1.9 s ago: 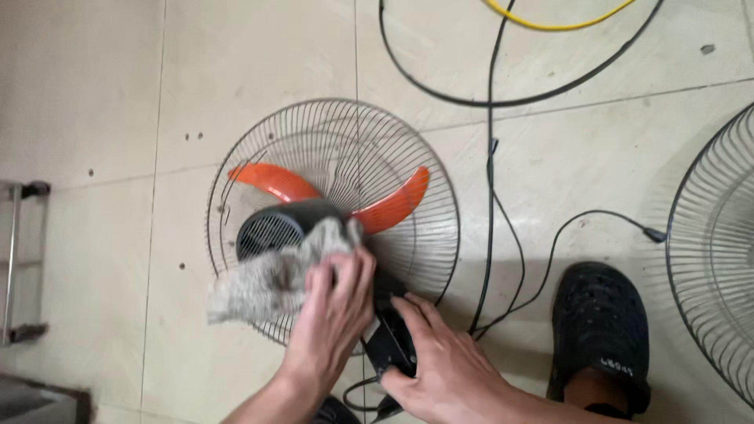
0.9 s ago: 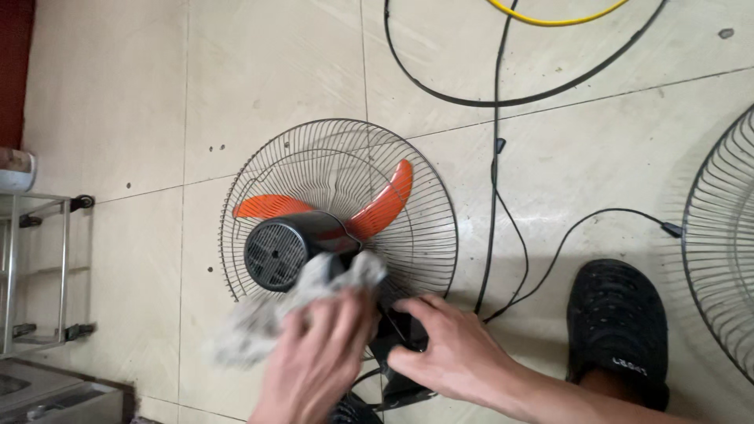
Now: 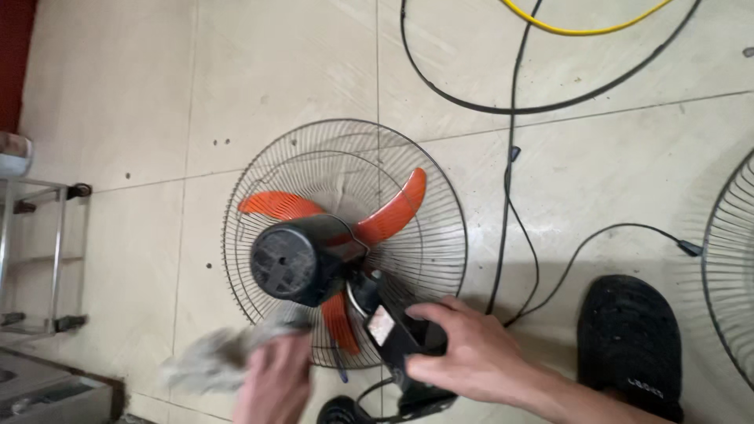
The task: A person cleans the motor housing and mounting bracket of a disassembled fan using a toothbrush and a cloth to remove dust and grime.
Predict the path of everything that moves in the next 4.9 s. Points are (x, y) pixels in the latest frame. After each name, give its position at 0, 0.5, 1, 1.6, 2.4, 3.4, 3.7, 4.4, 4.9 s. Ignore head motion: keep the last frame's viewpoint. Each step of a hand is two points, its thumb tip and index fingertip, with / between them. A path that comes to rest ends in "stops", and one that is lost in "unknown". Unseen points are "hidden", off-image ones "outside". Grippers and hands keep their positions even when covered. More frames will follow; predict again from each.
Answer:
black fan with orange blades and wire guard: (330, 253) (322, 257) (323, 255) (313, 261) (305, 266) (332, 219) (340, 226) (304, 242) (312, 239)
gray cloth rag: (236, 351) (250, 379) (219, 412) outside stops
blue toothbrush: (339, 359) (339, 359) (339, 359) (339, 359) (339, 359) (320, 341) (251, 401) (260, 303) (249, 271)
left hand: (301, 367)/(300, 337) (275, 400)/(283, 345) (284, 392)/(230, 345) (330, 254)/(286, 201) (323, 262)/(287, 208) (324, 368)/(323, 364) (254, 417)/(256, 420) (262, 330)/(261, 305) (246, 290)/(242, 270)
right hand: (412, 361)/(408, 313) (417, 366)/(413, 310) (440, 373)/(442, 293) (472, 305)/(459, 290) (443, 347)/(426, 312) (467, 236)/(453, 230) (479, 272)/(460, 255) (418, 331)/(409, 255) (417, 327)/(423, 268)

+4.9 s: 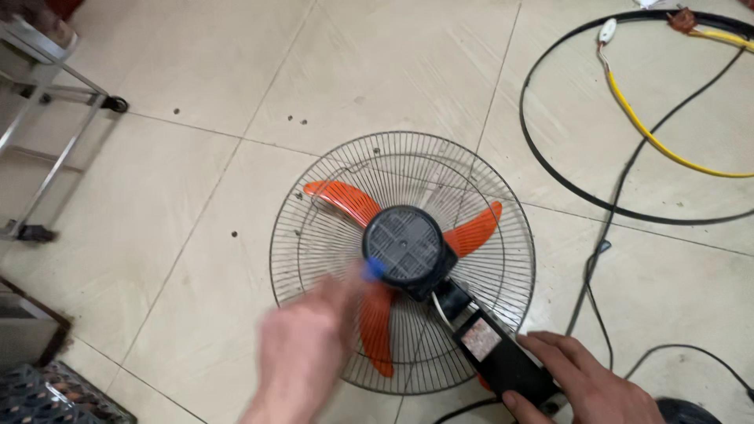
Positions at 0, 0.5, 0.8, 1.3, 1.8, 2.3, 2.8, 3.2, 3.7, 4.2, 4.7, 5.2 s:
black fan with orange blades and wire guard: (404, 257) (399, 256) (400, 257) (409, 256) (404, 255) (415, 253) (398, 255) (389, 259) stops
blue toothbrush: (375, 270) (326, 296) (332, 273) (325, 281) (328, 261) (365, 264) (332, 297) (335, 289) (304, 314) (343, 291) (376, 270) (383, 269)
left hand: (354, 288)/(351, 263) (322, 311)/(321, 287) (328, 290)/(321, 270) (317, 304)/(311, 282) (330, 285)/(323, 260) (356, 286)/(346, 268) (318, 321)/(319, 299) (334, 306)/(330, 296) (301, 330)/(303, 313) (338, 313)/(330, 313) (365, 294)/(357, 287) (373, 295)/(365, 290)
right hand: (504, 393)/(519, 332) (502, 392)/(518, 335) (511, 385)/(525, 330) (507, 393)/(520, 335) (508, 391)/(523, 334) (521, 385)/(532, 331) (371, 300)/(415, 190) (376, 298)/(415, 210) (376, 298)/(414, 211) (373, 298)/(411, 210) (373, 296)/(415, 209) (380, 296)/(416, 213)

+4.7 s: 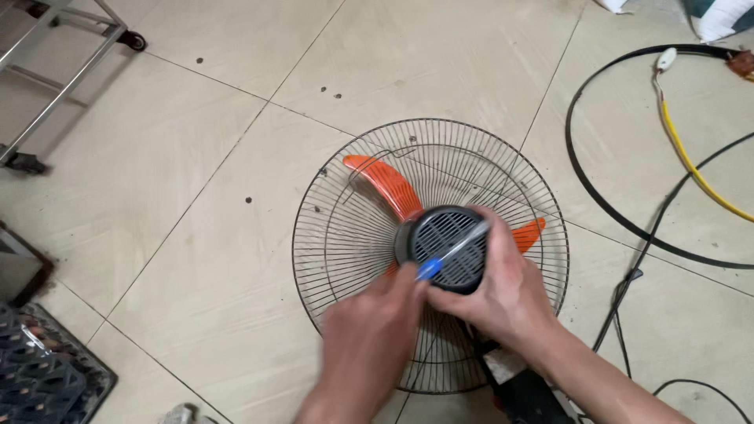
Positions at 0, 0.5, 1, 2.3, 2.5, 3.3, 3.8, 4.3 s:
blue toothbrush: (434, 266) (441, 266) (426, 291) (410, 316) (443, 292) (440, 287) (418, 314) (390, 322)
left hand: (414, 289)/(405, 280) (424, 292)/(412, 284) (409, 315)/(398, 307) (405, 341)/(395, 318) (431, 315)/(411, 319) (426, 311)/(407, 312) (412, 333)/(393, 330) (386, 343)/(375, 334)
right hand: (421, 293)/(473, 207) (428, 293)/(473, 213) (435, 293)/(482, 211) (433, 301)/(476, 211) (429, 300)/(473, 211) (439, 301)/(479, 213) (434, 304)/(475, 214) (432, 304)/(472, 215)

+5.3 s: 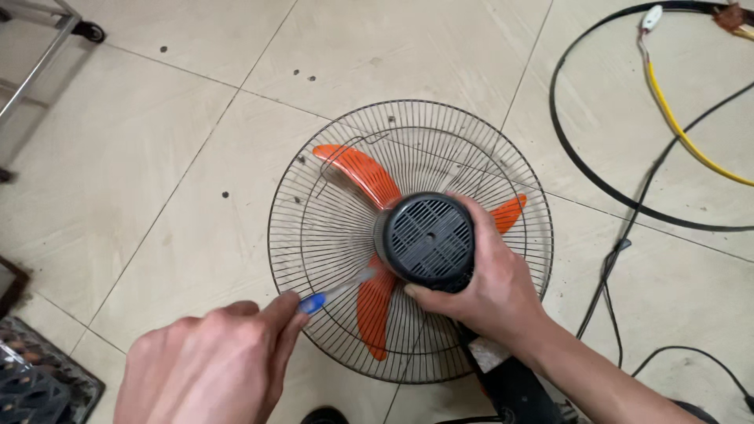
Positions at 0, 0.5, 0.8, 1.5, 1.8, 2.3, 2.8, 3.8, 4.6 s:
black fan with orange blades and wire guard: (418, 241) (424, 237) (431, 240) (450, 235) (452, 232) (442, 233) (448, 236) (454, 231) (453, 231)
blue toothbrush: (316, 302) (352, 306) (293, 326) (325, 223) (389, 249) (292, 220) (359, 246) (320, 294) (388, 264)
left hand: (322, 321)/(313, 317) (343, 330)/(333, 298) (285, 350)/(270, 322) (305, 228)/(284, 229) (370, 246)/(357, 254) (307, 221)/(274, 234) (336, 236)/(326, 243) (306, 309)/(298, 292) (363, 278)/(356, 256)
right hand: (415, 296)/(452, 199) (410, 293)/(450, 196) (399, 297)/(448, 197) (403, 299)/(451, 195) (401, 298)/(449, 194) (402, 299)/(445, 194) (399, 299)/(450, 193) (403, 298)/(454, 188) (408, 293)/(452, 190)

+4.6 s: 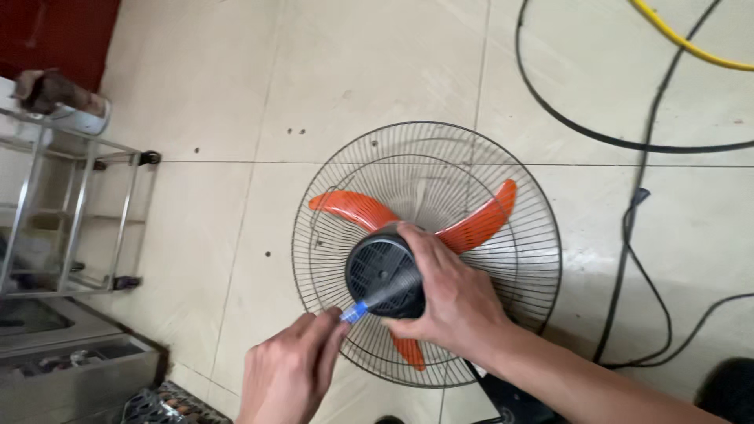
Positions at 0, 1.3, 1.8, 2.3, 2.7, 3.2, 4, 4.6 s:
black fan with orange blades and wire guard: (410, 263) (399, 273) (396, 276) (388, 280) stops
blue toothbrush: (358, 310) (365, 310) (379, 313) (385, 320) (380, 290) (361, 285) (365, 343) (371, 338)
left hand: (336, 329)/(330, 311) (362, 332)/(347, 340) (376, 335)/(361, 337) (386, 346)/(370, 353) (382, 312)/(371, 324) (361, 321)/(364, 316) (349, 359)/(347, 366) (370, 359)/(362, 371)
right hand: (384, 327)/(398, 228) (381, 331)/(400, 230) (385, 329)/(402, 229) (396, 325)/(411, 230) (413, 318)/(429, 219) (420, 312)/(433, 216) (409, 313)/(425, 223) (409, 317)/(424, 222)

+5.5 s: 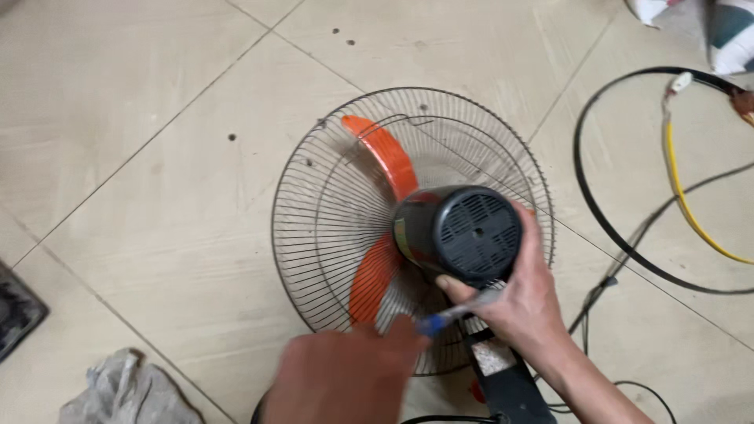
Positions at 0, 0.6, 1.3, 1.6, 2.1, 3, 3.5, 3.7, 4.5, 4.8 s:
black fan with orange blades and wire guard: (438, 233) (449, 235) (455, 234) (459, 232) (439, 231) (482, 247) (489, 245) (493, 247) (515, 257) (509, 257)
blue toothbrush: (435, 323) (391, 270) (444, 225) (410, 225) (319, 257) (382, 299) (377, 228) (400, 272) (389, 270) (371, 339)
left hand: (416, 348)/(390, 340) (362, 287)/(348, 277) (435, 244)/(411, 235) (392, 244)/(369, 247) (309, 271)/(300, 279) (363, 308)/(352, 309) (362, 249)/(346, 249) (380, 257)/(362, 266) (373, 285)/(358, 293) (354, 344)/(338, 349)
right hand: (448, 285)/(510, 205) (445, 287)/(505, 204) (441, 286)/(504, 206) (439, 288)/(502, 195) (412, 263)/(420, 190) (516, 298)/(506, 225) (512, 292)/(506, 229) (508, 294)/(499, 230) (508, 302)/(496, 231) (510, 297)/(504, 224)

